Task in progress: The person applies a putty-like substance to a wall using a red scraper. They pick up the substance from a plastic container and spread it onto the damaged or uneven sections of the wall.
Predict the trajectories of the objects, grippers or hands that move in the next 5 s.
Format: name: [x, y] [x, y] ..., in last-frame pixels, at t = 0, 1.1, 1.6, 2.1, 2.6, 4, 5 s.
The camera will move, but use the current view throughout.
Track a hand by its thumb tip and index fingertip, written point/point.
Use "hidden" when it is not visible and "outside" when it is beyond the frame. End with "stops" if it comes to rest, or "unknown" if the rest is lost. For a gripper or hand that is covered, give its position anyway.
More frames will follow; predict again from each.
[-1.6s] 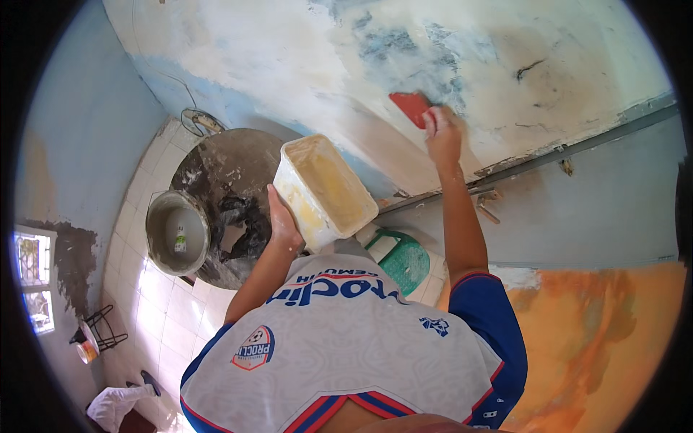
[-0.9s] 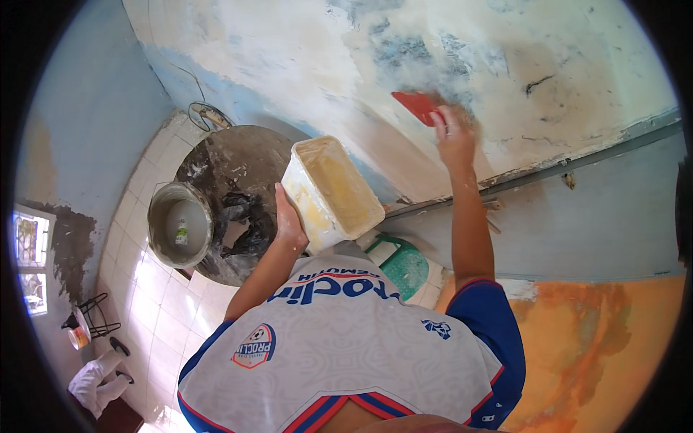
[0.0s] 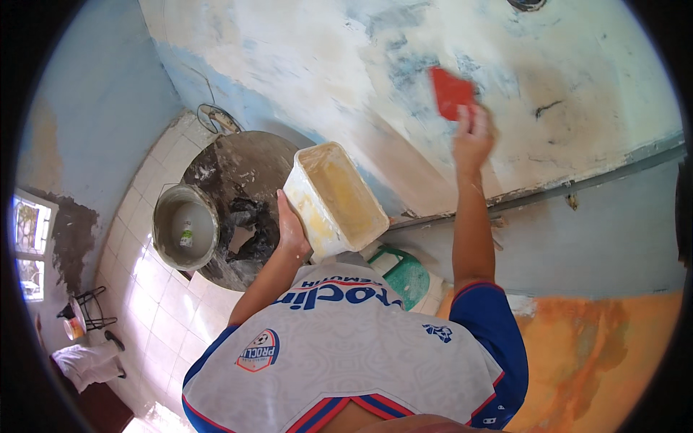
red plastic scraper: [452, 93] [465, 80] [369, 220] [303, 237] [298, 227] [364, 206] [417, 90]
right hand: [462, 107]/[469, 105] [475, 97]/[481, 96] [405, 234]/[408, 225] [318, 250]/[321, 244] [313, 243]/[319, 239] [388, 231]/[394, 219] [430, 104]/[428, 105]

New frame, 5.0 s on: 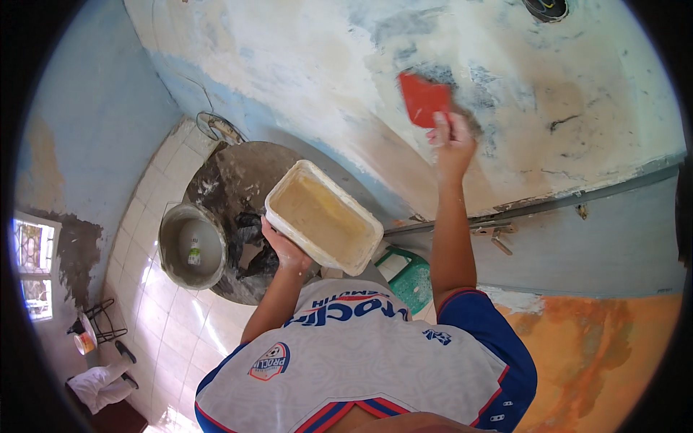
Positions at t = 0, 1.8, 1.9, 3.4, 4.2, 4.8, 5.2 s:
red plastic scraper: [424, 99] [461, 82] [479, 85] [479, 101] [427, 102] [429, 97] [411, 98]
white rectangular putty container: [323, 216] [320, 222] [321, 223] [318, 222] [307, 216] [301, 219] [309, 215]
left hand: [262, 217]/[287, 194] [261, 222]/[285, 199] [261, 222]/[285, 200] [260, 223]/[285, 201] [248, 224]/[273, 198] [241, 233]/[263, 205] [245, 227]/[269, 201]
right hand: [439, 114]/[436, 114] [472, 99]/[472, 98] [484, 103]/[481, 102] [481, 122]/[480, 118] [451, 113]/[453, 109] [442, 114]/[445, 116] [421, 106]/[427, 108]

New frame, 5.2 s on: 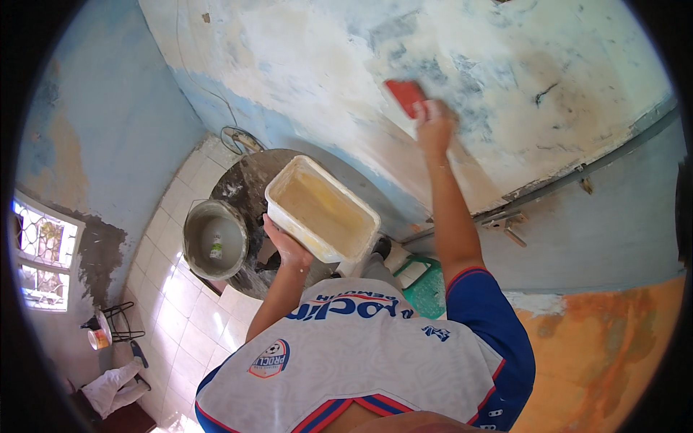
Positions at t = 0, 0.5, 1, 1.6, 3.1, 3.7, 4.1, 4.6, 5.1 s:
red plastic scraper: [407, 96] [428, 78] [456, 73] [401, 101] [465, 104] [470, 95] [495, 104] [435, 112] [416, 132]
white rectangular putty container: [322, 208] [323, 210] [324, 215] [326, 210] [328, 217] [329, 213] [333, 210] [340, 212] [342, 210]
left hand: [263, 217]/[285, 196] [268, 215]/[293, 194] [269, 220]/[293, 201] [271, 215]/[295, 197] [272, 219]/[296, 200] [275, 215]/[299, 197] [278, 212]/[301, 193] [288, 211]/[311, 195] [293, 209]/[315, 193]
right hand: [417, 103]/[423, 105] [441, 93]/[445, 98] [453, 93]/[453, 95] [420, 113]/[424, 110] [478, 120]/[481, 117] [470, 116]/[472, 112] [489, 125]/[489, 122] [444, 132]/[447, 127] [438, 143]/[440, 138]

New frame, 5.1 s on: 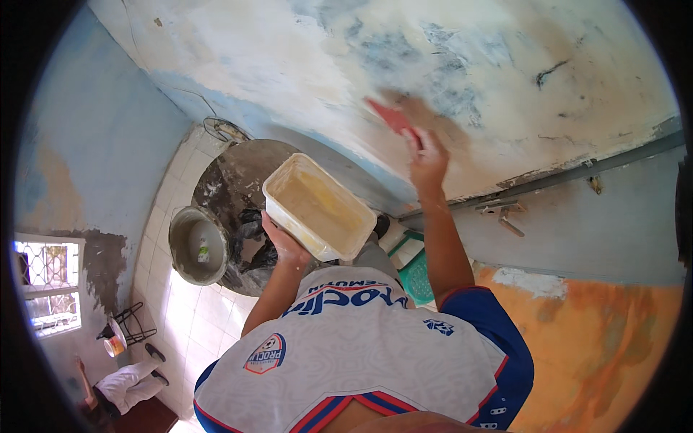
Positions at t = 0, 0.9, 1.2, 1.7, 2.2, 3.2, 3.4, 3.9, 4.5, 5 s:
red plastic scraper: [393, 117] [422, 123] [491, 105] [492, 125] [488, 127] [430, 158] [489, 142] [472, 152] [451, 157] [457, 160]
white rectangular putty container: [318, 207] [321, 210] [320, 211] [322, 215] [320, 214] [332, 210] [337, 203] [344, 201] [350, 200] [353, 197]
left hand: [266, 211]/[289, 190] [265, 214]/[288, 193] [263, 217]/[286, 194] [267, 218]/[289, 197] [268, 215]/[292, 195] [279, 210]/[303, 190] [282, 204]/[305, 183] [290, 205]/[313, 181] [295, 203]/[318, 181] [300, 198]/[322, 177]
right hand: [420, 129]/[423, 123] [438, 141]/[441, 136] [480, 130]/[481, 129] [479, 151]/[481, 151] [481, 159]/[484, 156] [455, 175]/[460, 172] [490, 168]/[494, 165] [476, 172]/[477, 170] [467, 170]/[469, 165] [468, 174]/[470, 169]

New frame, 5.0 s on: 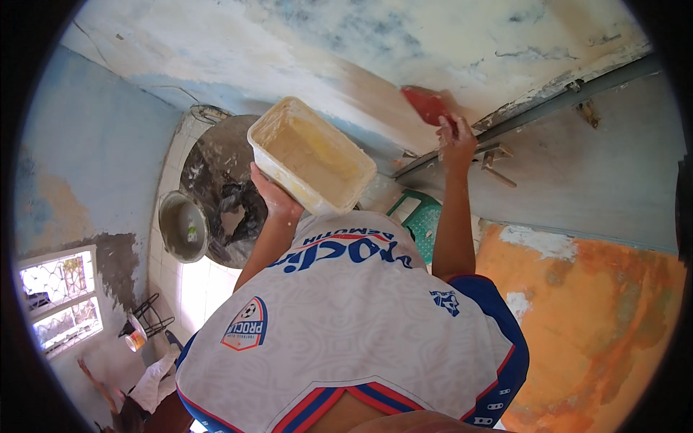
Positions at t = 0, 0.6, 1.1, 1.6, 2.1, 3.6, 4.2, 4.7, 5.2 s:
red plastic scraper: [428, 105] [438, 104] [422, 102] [421, 96] [453, 84] [482, 84] [521, 89] [510, 96] [478, 89]
white rectangular putty container: [311, 155] [314, 148] [314, 148] [318, 145] [315, 148] [302, 144] [307, 148] [306, 146] [313, 144]
left hand: [254, 162]/[278, 139] [255, 153]/[282, 132] [256, 152]/[284, 133] [258, 148]/[286, 130] [257, 151]/[285, 133] [250, 152]/[273, 132] [253, 153]/[278, 133] [253, 151]/[279, 132] [258, 147]/[283, 129]
right hand: [441, 118]/[444, 114] [449, 115]/[453, 110] [446, 113]/[449, 109] [443, 103]/[448, 100] [472, 103]/[477, 99] [478, 109]/[482, 106] [515, 107]/[516, 105] [501, 110]/[499, 108] [492, 108]/[493, 106]

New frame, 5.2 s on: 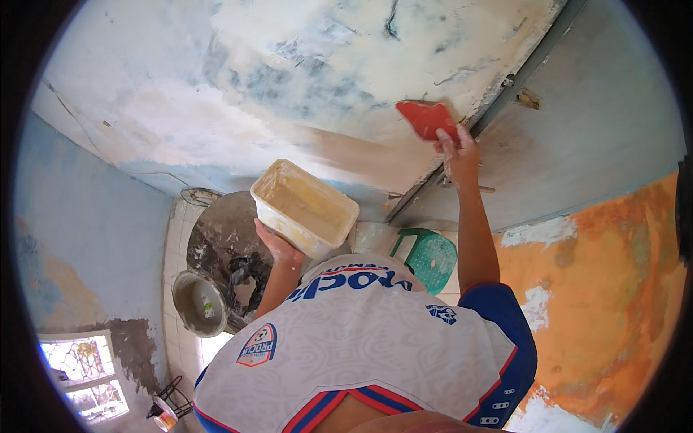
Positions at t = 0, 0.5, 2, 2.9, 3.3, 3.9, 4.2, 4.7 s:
red plastic scraper: [428, 118] [474, 112] [393, 138] [365, 148] [450, 108] [427, 130] [445, 116] [429, 117]
white rectangular putty container: [303, 209] [302, 211] [289, 208] [299, 228] [292, 236] [289, 261] [285, 267] [278, 278]
left hand: [255, 221]/[273, 202] [255, 223]/[273, 202] [249, 223]/[265, 200] [257, 243]/[271, 220] [253, 252]/[268, 227] [247, 273]/[263, 247] unknown
right hand: [445, 130]/[445, 128] [464, 128]/[463, 124] [415, 141]/[416, 138] [385, 153]/[386, 147] [443, 131]/[444, 128] [442, 138]/[444, 133] [459, 127]/[462, 119] [453, 117]/[459, 103]

